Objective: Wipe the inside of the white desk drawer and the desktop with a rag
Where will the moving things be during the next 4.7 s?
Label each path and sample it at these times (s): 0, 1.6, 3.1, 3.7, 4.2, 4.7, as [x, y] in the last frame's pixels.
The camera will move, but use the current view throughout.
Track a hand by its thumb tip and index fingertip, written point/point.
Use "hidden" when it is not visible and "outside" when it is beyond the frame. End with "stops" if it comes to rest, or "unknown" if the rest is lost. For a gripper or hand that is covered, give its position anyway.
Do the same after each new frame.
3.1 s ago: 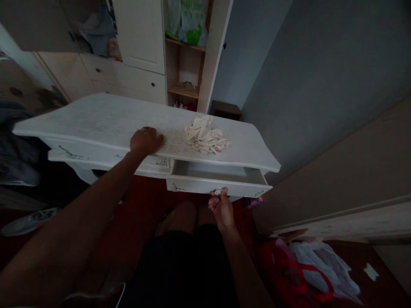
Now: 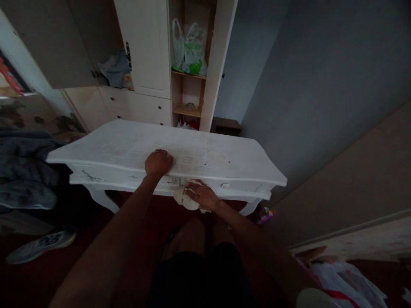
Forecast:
cream cloth rag: [190, 197] [253, 205] [198, 205] [238, 209] [276, 191] [260, 174]
right hand: [193, 199]/[185, 193] [253, 205]/[261, 194] [189, 203]/[189, 187] [237, 204]/[238, 191] [278, 186]/[287, 177] unknown

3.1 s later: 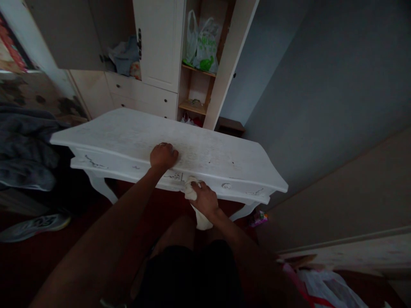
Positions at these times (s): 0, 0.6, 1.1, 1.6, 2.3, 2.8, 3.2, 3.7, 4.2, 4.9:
cream cloth rag: [198, 202] [236, 210] [278, 196] [262, 178] [246, 158] stops
white desk drawer: [225, 186] [225, 186] [225, 186] [225, 186] [225, 186] [225, 186] [225, 186] [228, 186] [228, 195] [227, 209]
left hand: [175, 150]/[172, 150] [175, 150]/[172, 150] [174, 150]/[172, 149] [174, 149]/[172, 149] [174, 149]/[172, 150] [168, 152]/[170, 153] [213, 181]/[215, 187] [225, 184]/[231, 187] unknown
right hand: [189, 199]/[190, 184] [236, 205]/[238, 193] [280, 192]/[289, 183] unknown

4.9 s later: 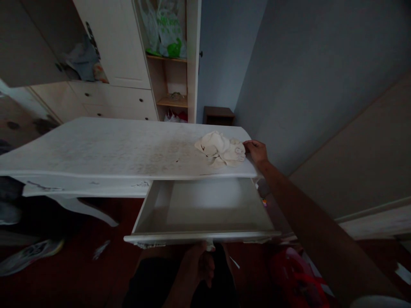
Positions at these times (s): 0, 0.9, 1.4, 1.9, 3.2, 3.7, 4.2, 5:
cream cloth rag: [220, 149] [220, 149] [220, 149] [220, 149] hidden [202, 194] [223, 208] [177, 194]
white desk drawer: [203, 212] [206, 230] [206, 230] [206, 228] [203, 227] [205, 227] [203, 227] [207, 225]
left hand: [207, 238]/[215, 250] [215, 272]/[217, 267] [216, 271]/[219, 266] [212, 277]/[216, 272] [206, 280]/[213, 284] [201, 276]/[217, 272] [200, 279]/[214, 278] [200, 278]/[216, 281]

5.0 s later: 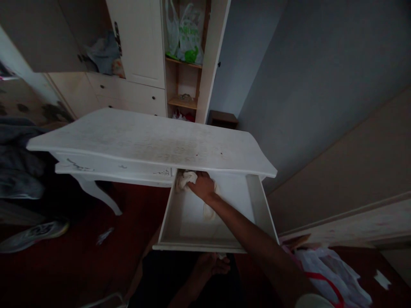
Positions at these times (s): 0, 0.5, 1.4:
cream cloth rag: [191, 184] [184, 185] [181, 222]
right hand: [188, 182]/[195, 173] [183, 187]/[179, 179] [180, 220]/[179, 202]

